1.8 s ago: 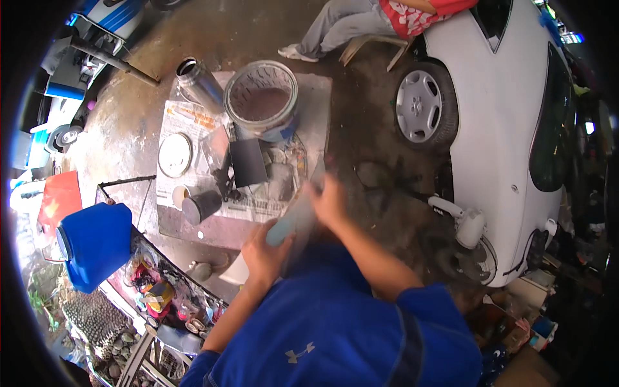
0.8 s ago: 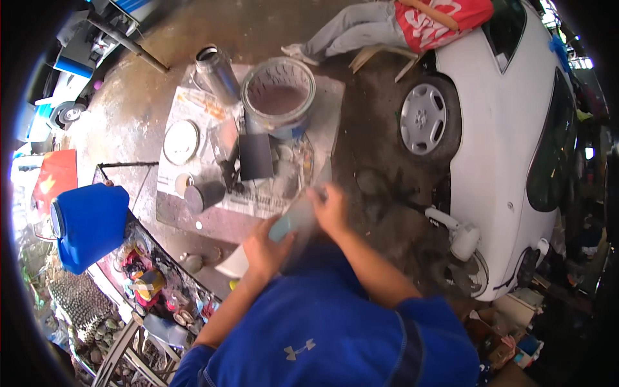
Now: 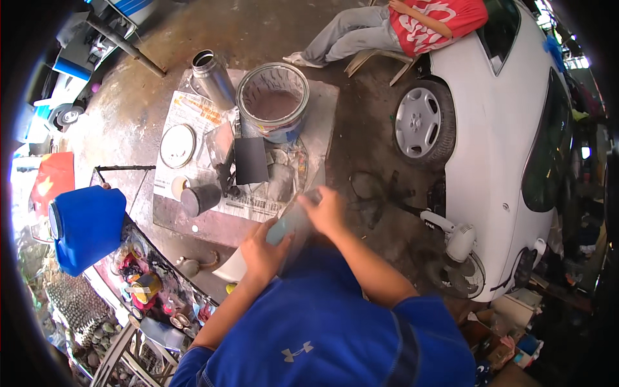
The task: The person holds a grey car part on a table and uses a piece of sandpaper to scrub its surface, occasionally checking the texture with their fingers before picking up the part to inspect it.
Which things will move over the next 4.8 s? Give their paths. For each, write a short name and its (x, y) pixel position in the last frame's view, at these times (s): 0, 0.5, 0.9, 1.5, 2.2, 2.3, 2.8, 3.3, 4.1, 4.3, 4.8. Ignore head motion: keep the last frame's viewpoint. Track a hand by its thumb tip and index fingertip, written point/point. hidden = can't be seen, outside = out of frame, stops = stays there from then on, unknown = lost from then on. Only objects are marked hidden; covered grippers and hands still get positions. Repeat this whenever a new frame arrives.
grey car part: (288, 224) (290, 222) (291, 222) (292, 222) (287, 225) (284, 222) (279, 229) stops
folded piece of sandpaper: (312, 196) (307, 177) (317, 171) (318, 174) (315, 194) (300, 214) (293, 220) (310, 204) (285, 227) (306, 199) (300, 206)
left hand: (289, 236)/(275, 221) (290, 232)/(278, 219) (290, 233)/(277, 218) (290, 236)/(275, 221) (282, 230)/(269, 219) (281, 229)/(269, 218) (263, 223)/(266, 218) (258, 231)/(265, 224) (254, 225)/(260, 214) (251, 226)/(257, 214) (257, 226)/(259, 216)
right hand: (298, 197)/(313, 193) (304, 189)/(314, 175) (304, 177)/(319, 178) (305, 175)/(320, 178) (303, 193)/(315, 197) (289, 212)/(301, 213) (283, 217)/(297, 216) (301, 202)/(314, 208) (275, 228)/(289, 227) (295, 197)/(308, 201) (291, 206)/(304, 205)

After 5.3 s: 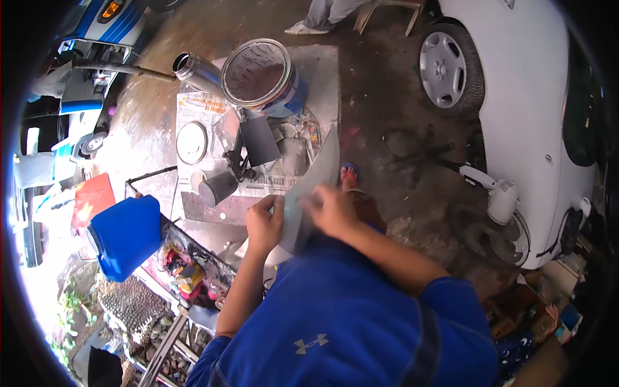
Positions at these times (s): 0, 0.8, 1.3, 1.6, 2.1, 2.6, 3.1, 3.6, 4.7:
grey car part: (295, 208) (293, 210) (304, 206) (308, 206) (304, 205) (309, 205) (315, 204) (311, 202) (307, 210)
folded piece of sandpaper: (312, 200) (312, 203) (338, 170) (346, 165) (318, 197) (324, 185) (341, 174) (335, 172) (336, 190)
left hand: (283, 199)/(281, 203) (274, 197)/(281, 202) (289, 197)/(288, 200) (305, 209)/(292, 199) (309, 224)/(295, 204) (310, 223)/(298, 203) (312, 225)/(293, 214) (311, 224)/(288, 215) (310, 202)/(305, 192)
right hand: (301, 204)/(317, 198) (303, 204)/(317, 202) (326, 168)/(342, 172) (335, 162)/(348, 168) (304, 198)/(321, 196) (310, 187)/(327, 184) (329, 180)/(343, 176) (327, 177)/(341, 173) (324, 187)/(338, 184)

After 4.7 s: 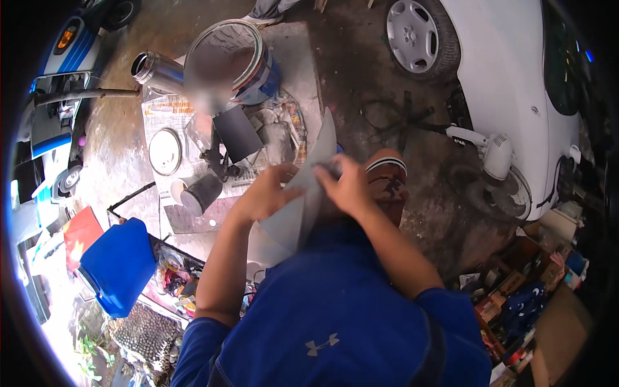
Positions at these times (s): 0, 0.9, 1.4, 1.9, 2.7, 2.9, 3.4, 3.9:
left hand: (305, 189)/(295, 179) (315, 208)/(305, 186) (313, 207)/(303, 193) (311, 204)/(304, 191) (312, 207)/(305, 192) (312, 207)/(305, 191) (311, 208)/(299, 197) (311, 208)/(296, 200)
right hand: (316, 170)/(329, 164) (317, 178)/(329, 171) (323, 163)/(329, 161) (312, 175)/(319, 170) (314, 165)/(323, 159) (308, 174)/(316, 168) (306, 171)/(316, 163) (307, 163)/(317, 156)

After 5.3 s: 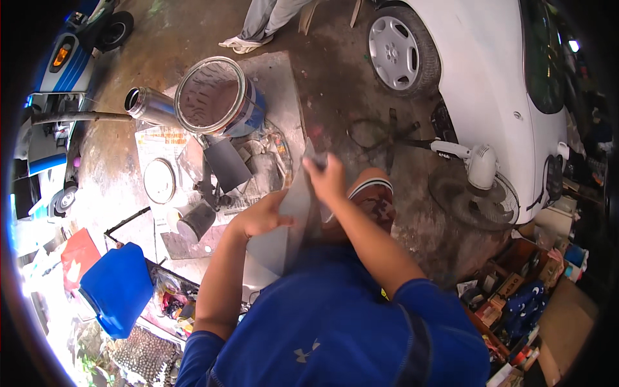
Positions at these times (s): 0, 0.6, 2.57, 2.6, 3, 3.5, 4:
folded piece of sandpaper: (316, 161) (310, 199) (300, 204) (301, 204) (309, 167) (306, 172) (311, 157)
right hand: (303, 164)/(316, 168) (299, 197)/(310, 197) (297, 181)/(313, 180) (294, 189)/(312, 186) (292, 168)/(309, 166) (293, 173)/(309, 171) (296, 162)/(311, 163)

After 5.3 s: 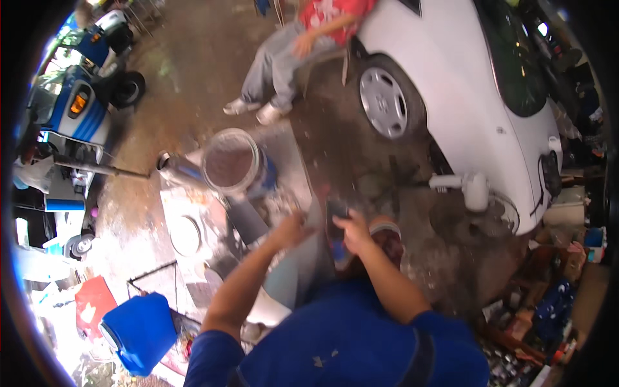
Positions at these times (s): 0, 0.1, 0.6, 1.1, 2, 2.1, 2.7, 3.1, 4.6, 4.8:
folded piece of sandpaper: (337, 215) (332, 213) (309, 219) (309, 216) (322, 205) (317, 211) (311, 213) (322, 225) (305, 239) (323, 205)
left hand: (316, 230)/(306, 225) (315, 229)/(304, 217) (299, 226)/(296, 225) (294, 215)/(298, 213) (303, 230)/(292, 223) (309, 247)/(293, 225) (314, 269)/(312, 244) (311, 230)/(309, 216) (301, 273)/(293, 255) (308, 271)/(299, 253)
right hand: (334, 220)/(332, 211) (328, 218)/(326, 206) (304, 246)/(304, 208) (308, 222)/(305, 210) (326, 217)/(322, 194) (320, 224)/(313, 203) (311, 226)/(309, 207) (333, 224)/(325, 213) (309, 258)/(306, 233) (321, 212)/(326, 192)

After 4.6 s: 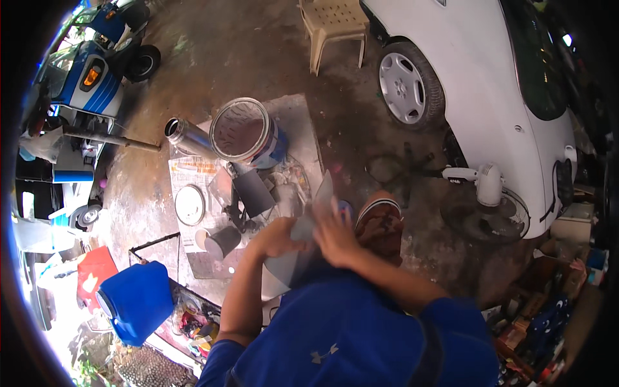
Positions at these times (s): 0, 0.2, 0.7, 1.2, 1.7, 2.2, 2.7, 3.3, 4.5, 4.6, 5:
grey car part: (302, 242) (309, 237) (305, 230) (297, 231) (305, 230) (301, 233) (309, 230) (309, 229) (309, 235) (313, 229) (300, 236)
folded piece of sandpaper: (313, 215) (336, 182) (318, 162) (305, 204) (311, 165) (308, 206) (314, 162) (315, 156) (316, 176) (319, 158) (311, 203)
left hand: (306, 249)/(299, 230) (312, 247)/(306, 228) (314, 229)/(300, 211) (313, 231)/(300, 207) (316, 233)/(304, 210) (315, 234)/(305, 209) (322, 230)/(310, 203) (320, 235)/(309, 210) (314, 244)/(307, 209) (319, 234)/(313, 204) (299, 221)/(303, 212)
right hand: (315, 235)/(315, 208) (333, 189)/(340, 170) (317, 179)/(318, 162) (311, 217)/(310, 194) (312, 186)/(316, 164) (310, 222)/(312, 196) (310, 175)/(312, 160) (314, 179)/(316, 160) (313, 192)/(315, 170) (314, 185)/(318, 165) (308, 222)/(311, 194)

